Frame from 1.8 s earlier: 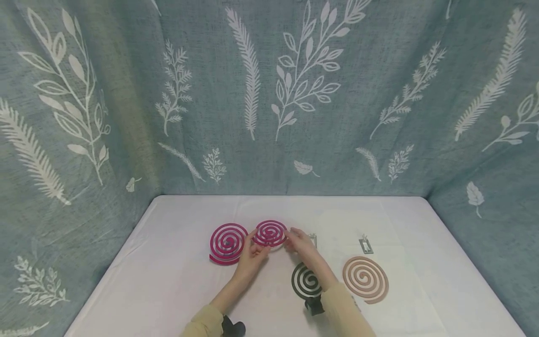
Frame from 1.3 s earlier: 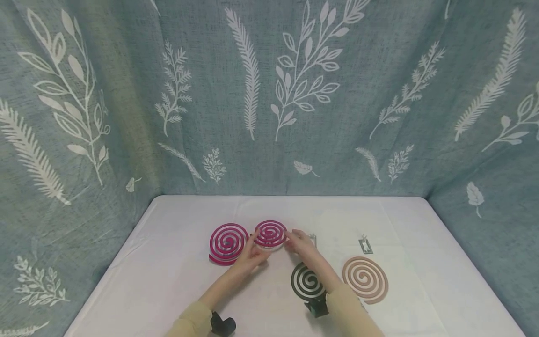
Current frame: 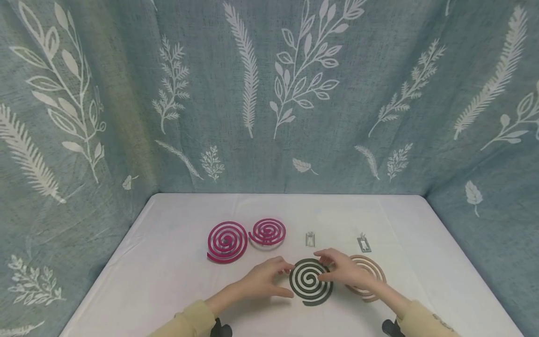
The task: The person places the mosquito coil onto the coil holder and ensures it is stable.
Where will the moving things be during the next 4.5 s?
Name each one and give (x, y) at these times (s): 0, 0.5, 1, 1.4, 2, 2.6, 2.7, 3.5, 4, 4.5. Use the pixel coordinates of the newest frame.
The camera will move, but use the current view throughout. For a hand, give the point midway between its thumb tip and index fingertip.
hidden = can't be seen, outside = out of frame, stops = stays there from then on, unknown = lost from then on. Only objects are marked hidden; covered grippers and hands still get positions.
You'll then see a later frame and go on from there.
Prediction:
dark green mosquito coil: (311, 280) (311, 280) (308, 279) (305, 278) (304, 264) (306, 240) (308, 235) (310, 219) (314, 212) (314, 214)
left hand: (283, 279) (284, 278) (284, 276) (283, 274) (281, 260) (279, 240) (279, 236) (282, 221) (286, 216) (288, 218)
right hand: (303, 263) (312, 275) (307, 276) (303, 276) (306, 262) (314, 237) (314, 234) (317, 219) stops

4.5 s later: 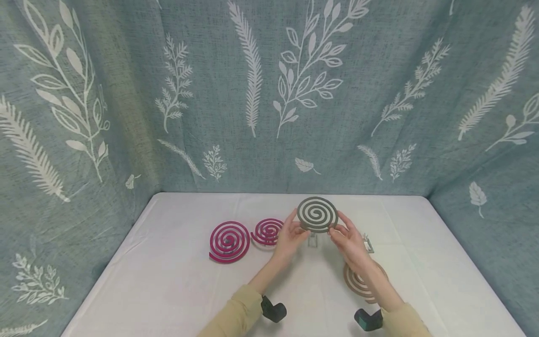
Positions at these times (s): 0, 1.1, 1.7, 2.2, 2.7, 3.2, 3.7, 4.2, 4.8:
dark green mosquito coil: (318, 213) (315, 229) (315, 231) stops
left hand: (291, 218) (291, 231) (291, 234) stops
right hand: (322, 219) (319, 232) (318, 234) stops

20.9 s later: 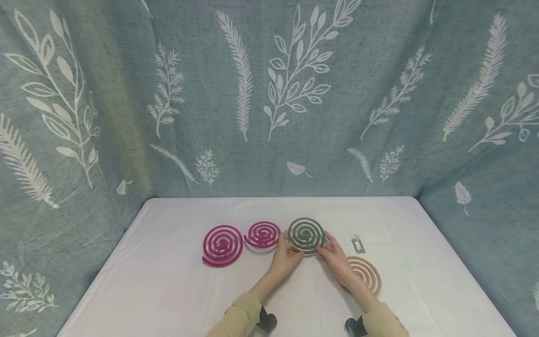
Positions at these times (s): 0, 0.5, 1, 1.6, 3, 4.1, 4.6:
left hand: (284, 239) (285, 239) (284, 240) (283, 240) (313, 254) (335, 283) (334, 278)
right hand: (309, 236) (309, 236) (308, 236) (309, 235) (332, 245) (361, 266) (358, 271)

